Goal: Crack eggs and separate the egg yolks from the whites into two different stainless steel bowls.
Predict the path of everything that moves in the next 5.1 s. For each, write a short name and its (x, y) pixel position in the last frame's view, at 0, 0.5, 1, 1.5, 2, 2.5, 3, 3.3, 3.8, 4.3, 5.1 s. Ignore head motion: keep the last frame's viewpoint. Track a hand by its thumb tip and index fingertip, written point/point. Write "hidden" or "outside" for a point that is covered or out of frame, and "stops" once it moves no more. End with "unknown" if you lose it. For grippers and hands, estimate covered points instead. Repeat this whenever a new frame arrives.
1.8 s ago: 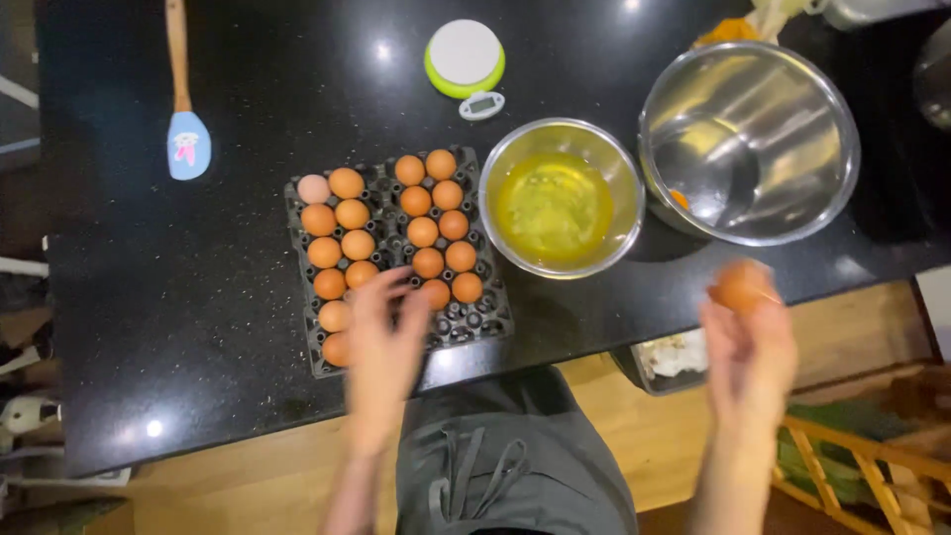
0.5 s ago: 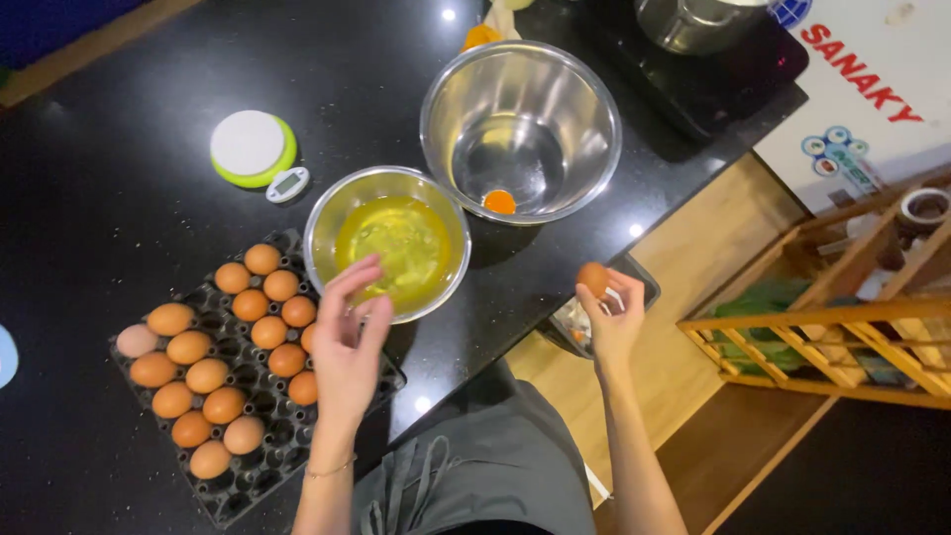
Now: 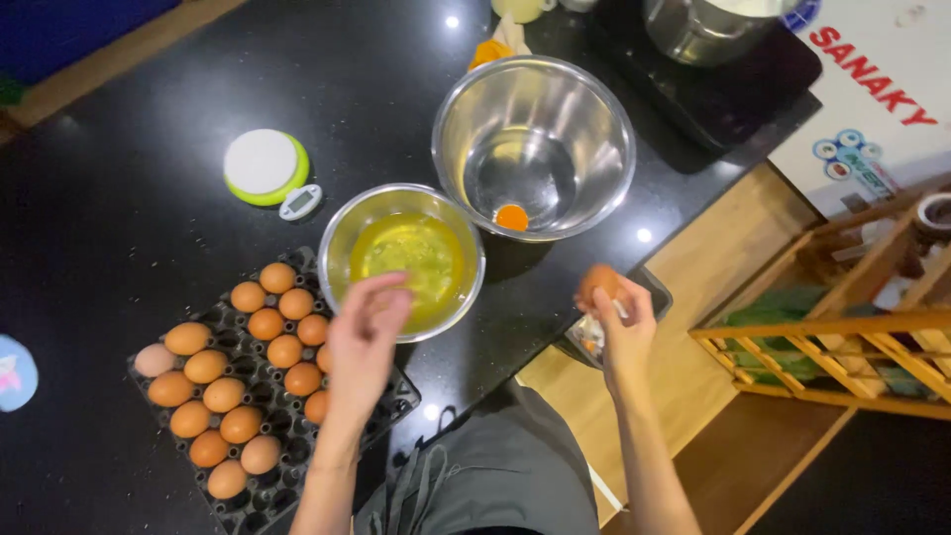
brown egg: (599, 285) (387, 266) (369, 263) (374, 265) (371, 264) (372, 252) (343, 248) (346, 247) (322, 247) (345, 249) (324, 249)
left hand: (397, 297)/(392, 273) (397, 281)/(392, 241) (397, 280)/(381, 242) (395, 275)/(375, 242) (394, 273)/(371, 240) (363, 260)/(367, 238) (363, 264)/(338, 227) (365, 263)/(336, 223) (321, 265)/(272, 225) (370, 277)/(331, 235) (349, 274)/(312, 233)
right hand: (601, 289)/(629, 275) (420, 274)/(412, 251) (396, 278)/(397, 240) (400, 277)/(402, 240) (406, 271)/(406, 239) (414, 264)/(406, 224) (400, 267)/(395, 222) (405, 267)/(403, 225) (405, 261)/(405, 212) (404, 260)/(405, 212) (408, 262)/(395, 224)

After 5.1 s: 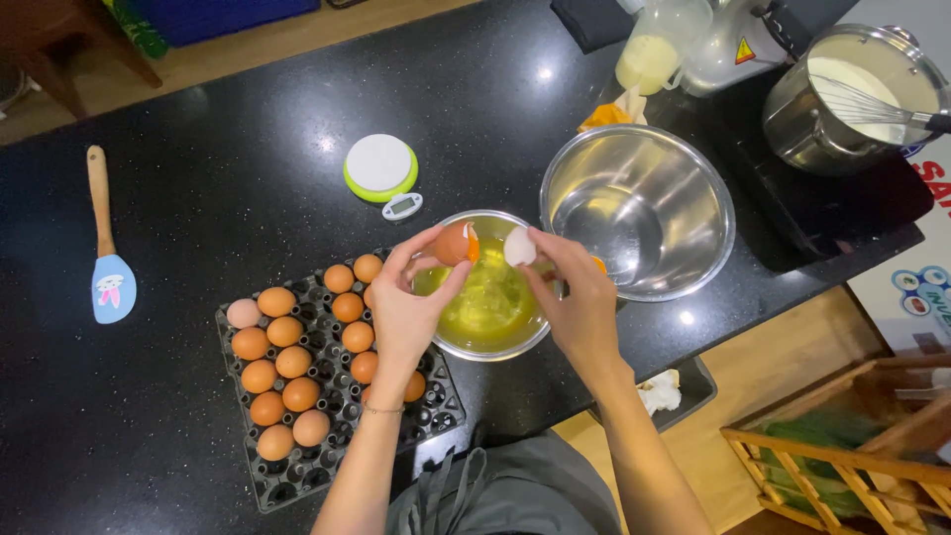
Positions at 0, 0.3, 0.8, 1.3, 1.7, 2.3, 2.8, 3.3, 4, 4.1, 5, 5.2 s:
brown egg: (475, 244) (481, 248) (481, 259) (462, 289) (483, 287) (622, 312) hidden hidden hidden hidden hidden hidden
brown egg: (275, 443) (275, 443) (275, 443) (275, 443) (275, 443) (275, 443) (256, 444) (598, 380) (681, 356) (657, 334) (490, 275) (492, 274)
left hand: (469, 271)/(444, 228) (482, 273)/(456, 229) (458, 283)/(428, 246) (469, 309)/(442, 279) (492, 311)/(466, 281) (362, 386)/(338, 359) (287, 442)/(246, 453) (586, 396)/(574, 352) (515, 315)/(506, 280) (523, 305)/(522, 271) (494, 292)/(484, 257) (495, 291)/(486, 259)
right hand: (520, 273)/(522, 237) (504, 276)/(511, 237) (524, 273)/(535, 230) (620, 256)/(632, 229) (607, 255)/(628, 225) (634, 324)/(609, 301) (715, 367)/(716, 365) (605, 386)/(581, 343) (666, 358)/(701, 349) (670, 342)/(686, 325) (504, 292)/(499, 265) (500, 295)/(500, 264)

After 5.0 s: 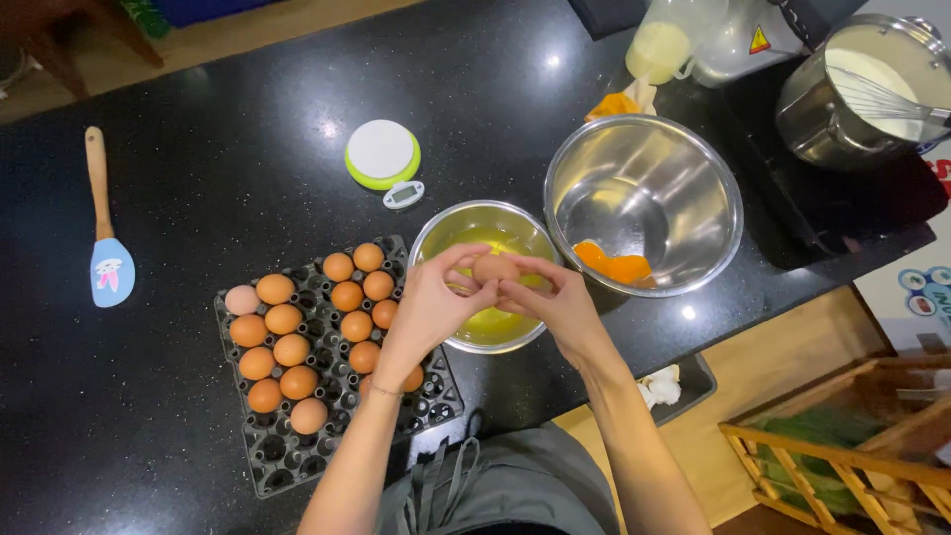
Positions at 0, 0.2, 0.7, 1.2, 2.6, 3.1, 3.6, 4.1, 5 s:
brown egg: (495, 270) (497, 270) (493, 272) (492, 272) (494, 274) (468, 251) (473, 253) (483, 253) (475, 277)
left hand: (499, 288)/(489, 252) (499, 287)/(491, 254) (498, 284)/(482, 252) (496, 285)/(479, 253) (483, 268)/(492, 261) (451, 248)/(465, 242) (454, 249)/(467, 242) (463, 249)/(471, 239) (464, 267)/(469, 257)
right hand: (508, 288)/(504, 260) (504, 291)/(505, 259) (504, 282)/(508, 254) (504, 284)/(509, 255) (524, 282)/(517, 260) (538, 289)/(536, 278) (705, 345)/(713, 340) (709, 331)/(727, 324) (493, 270)/(487, 251)

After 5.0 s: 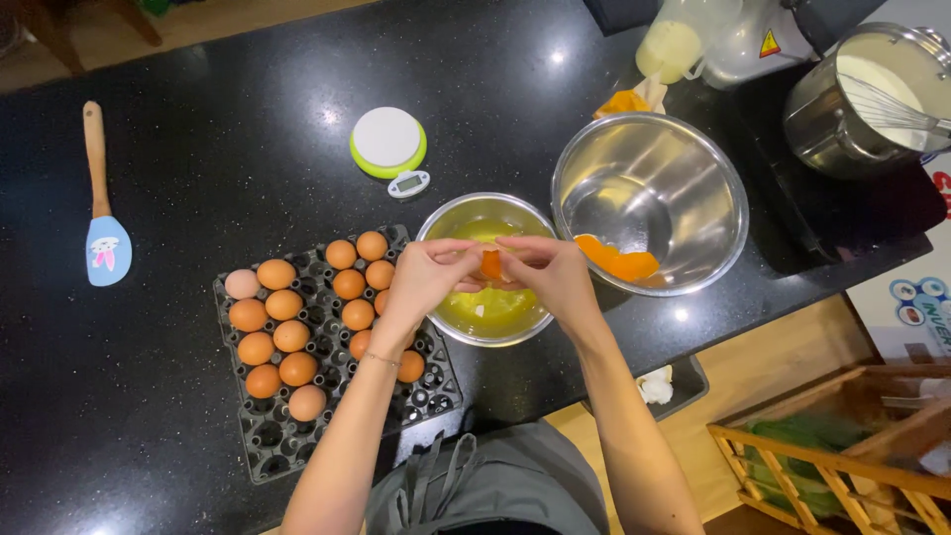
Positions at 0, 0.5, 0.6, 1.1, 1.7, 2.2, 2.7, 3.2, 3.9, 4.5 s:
brown egg: (490, 265) (501, 250) (499, 248) (493, 239) (500, 235) (496, 236) (506, 221) (522, 195) (646, 179) (545, 157)
left hand: (477, 256)/(480, 245) (474, 248)/(490, 240) (471, 246)/(487, 235) (465, 237)/(481, 223) (489, 241)/(484, 208) (474, 235)/(466, 203) (473, 222)/(492, 217) (492, 198)/(506, 185) (641, 166)/(648, 156) (548, 157)/(570, 147)
right hand: (505, 259)/(500, 240) (523, 241)/(515, 228) (533, 230)/(526, 221) (522, 239)/(524, 238) (525, 238)/(518, 228) (522, 242)/(512, 233) (524, 214)/(515, 205) (549, 186)/(535, 176) (690, 227)/(684, 212) (693, 189)/(688, 182)

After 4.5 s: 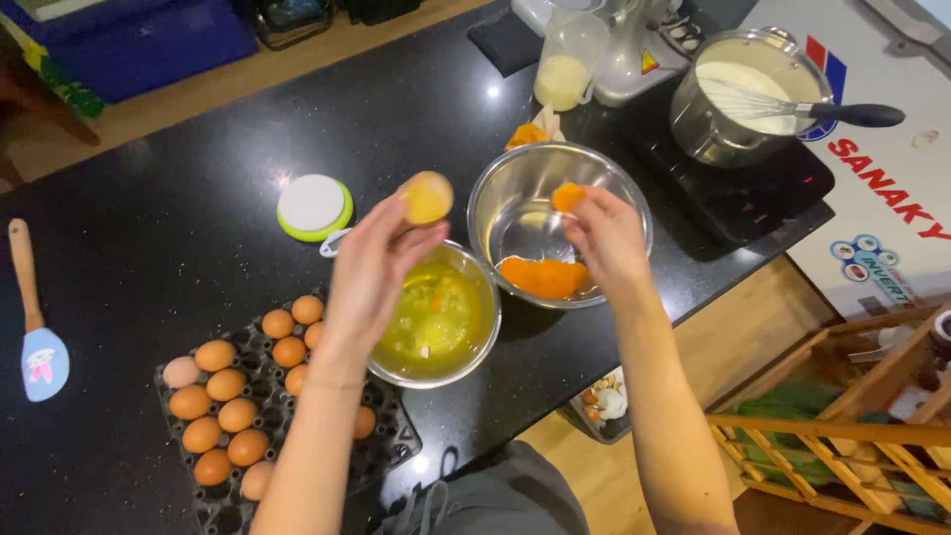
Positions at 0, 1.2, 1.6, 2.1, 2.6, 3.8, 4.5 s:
brown egg: (426, 198) (435, 282) (426, 296) (484, 320) (602, 381) hidden hidden
white paper tissue: (548, 122) (548, 122) (548, 122) (548, 122) (548, 122) (556, 125) (560, 149)
left hand: (398, 204)/(427, 190) (397, 288)/(403, 272) (388, 294)/(400, 284) (375, 310)/(387, 300) (380, 271)/(373, 254) (306, 293)/(306, 278) (305, 311)/(304, 296)
right hand: (573, 205)/(567, 198) (439, 290)/(441, 275) (430, 294)/(429, 278) (494, 326)/(492, 317) (666, 370)/(685, 363) (566, 49)/(573, 37) (533, 114)/(549, 104)

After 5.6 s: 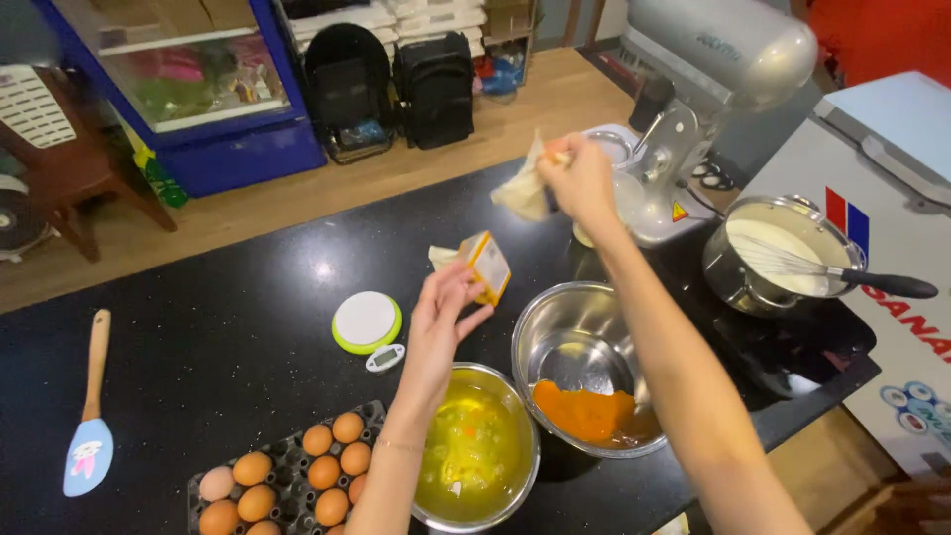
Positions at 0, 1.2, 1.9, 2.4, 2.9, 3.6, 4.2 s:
pale brown egg: outside outside outside outside outside outside (601, 508)
orange tissue pack: (484, 267) (441, 272) stops
white paper tissue: (525, 187) (270, 482) outside (667, 531) (717, 513) (661, 498) (661, 498)
left hand: (459, 284)/(469, 265) outside/(254, 512) outside/(455, 509) (649, 519)/(645, 496) outside/(664, 508) outside outside/(570, 499)
right hand: (549, 171)/(561, 166) (327, 508)/(332, 480) outside/(483, 510) outside/(679, 514) (713, 518)/(726, 512) (673, 457)/(677, 441) (616, 525)/(600, 485)

